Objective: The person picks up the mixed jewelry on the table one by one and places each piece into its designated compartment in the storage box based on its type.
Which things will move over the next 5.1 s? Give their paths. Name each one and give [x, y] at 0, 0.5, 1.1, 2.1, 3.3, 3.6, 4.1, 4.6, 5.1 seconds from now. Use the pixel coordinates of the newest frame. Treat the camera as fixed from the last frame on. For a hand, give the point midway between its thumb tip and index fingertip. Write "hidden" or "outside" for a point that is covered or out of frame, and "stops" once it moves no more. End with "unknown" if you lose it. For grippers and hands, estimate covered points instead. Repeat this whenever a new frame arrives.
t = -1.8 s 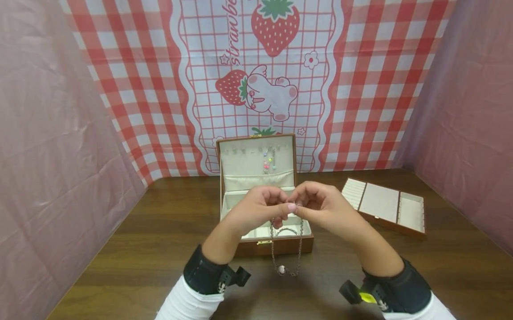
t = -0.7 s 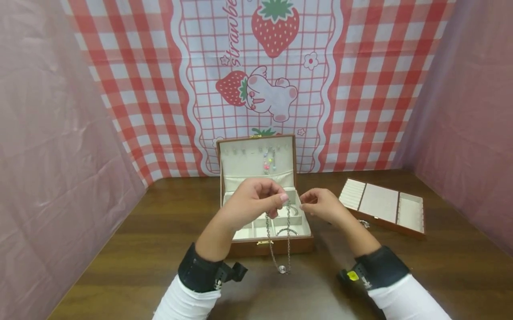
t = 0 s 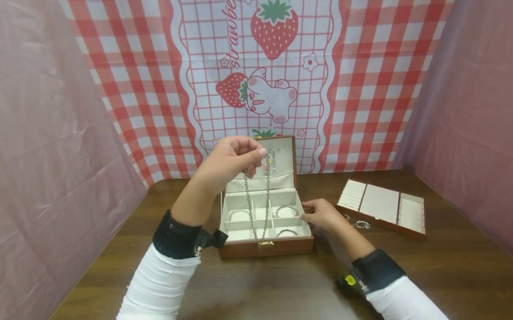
thick silver chain necklace with round pendant: [258, 206] [255, 185] [249, 167] [247, 164] [247, 172] [246, 173] [246, 173] [245, 166] [245, 166]
left hand: [270, 156] [266, 130] [260, 115] [252, 127] [248, 148] [245, 151] [251, 159] [255, 185] [252, 187]

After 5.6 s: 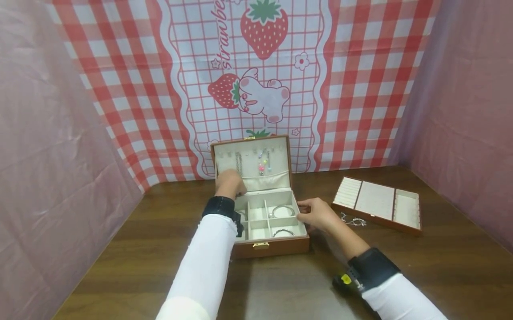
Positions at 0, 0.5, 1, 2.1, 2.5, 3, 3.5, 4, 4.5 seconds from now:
left hand: [242, 191] [242, 181] [240, 173] [239, 167] [241, 173] [241, 173] [244, 174] [252, 180] [258, 194]
right hand: [301, 210] [301, 210] [269, 183] [254, 183] [251, 183] [253, 180] [258, 175] [270, 190] [291, 201]

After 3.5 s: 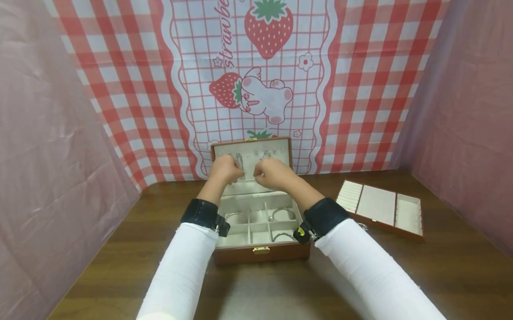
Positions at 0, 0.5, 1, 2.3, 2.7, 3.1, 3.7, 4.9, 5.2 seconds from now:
thin silver necklace with small charm: [362, 227] [362, 227] [362, 227] [362, 227] [354, 228] [351, 228] [357, 227] [329, 227] [328, 235]
left hand: [245, 176] [254, 182] [260, 197] [285, 227] [286, 229] [286, 230] [286, 231] [292, 235] [299, 237]
right hand: [260, 177] [271, 193] [293, 205] [347, 215] [350, 223] [350, 220] [350, 215] [334, 192] [327, 195]

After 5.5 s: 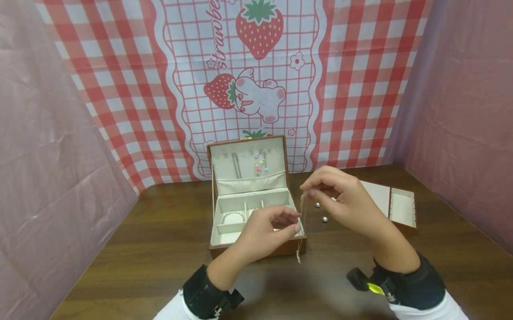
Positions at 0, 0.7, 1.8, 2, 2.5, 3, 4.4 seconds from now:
thin silver necklace with small charm: [302, 227] [299, 233] [289, 244] [286, 243] [289, 244] [284, 247] [265, 238]
left hand: [304, 222] [294, 209] [293, 215] [287, 217] [296, 230] [289, 223] [279, 206]
right hand: [309, 192] [302, 197] [300, 206] [298, 210] [298, 211] [299, 212] [294, 208]

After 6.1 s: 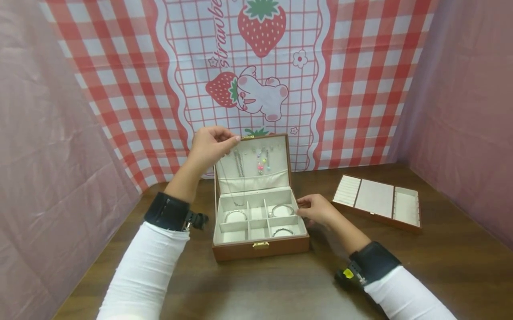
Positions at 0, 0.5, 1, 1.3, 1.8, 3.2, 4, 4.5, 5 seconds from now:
thin silver necklace with small charm: [233, 181] [229, 171] [227, 171] [227, 173] [228, 176] [230, 175] [229, 167] stops
left hand: [243, 140] [238, 137] [233, 138] [233, 144] [232, 148] [234, 173] [241, 189] stops

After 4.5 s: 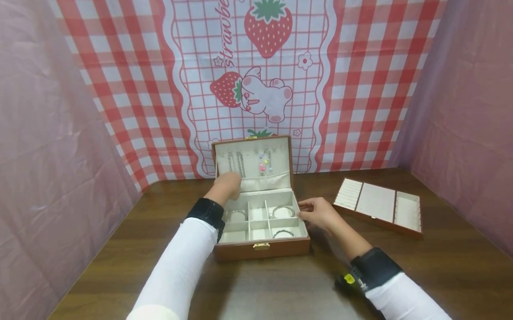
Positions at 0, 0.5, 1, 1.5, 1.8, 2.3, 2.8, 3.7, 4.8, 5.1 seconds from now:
thin silver necklace with small charm: [232, 167] [231, 166] [230, 159] [234, 179] [235, 176] [232, 168] [230, 163] [231, 170] [233, 178] [233, 179]
left hand: [239, 190] [240, 188] [244, 183] [239, 169] [236, 161] [237, 147] [234, 138] [237, 149] [235, 172] [236, 172]
right hand: [301, 209] [301, 209] [302, 209] [301, 209] [301, 205] [267, 186] [254, 177] [257, 182] stops

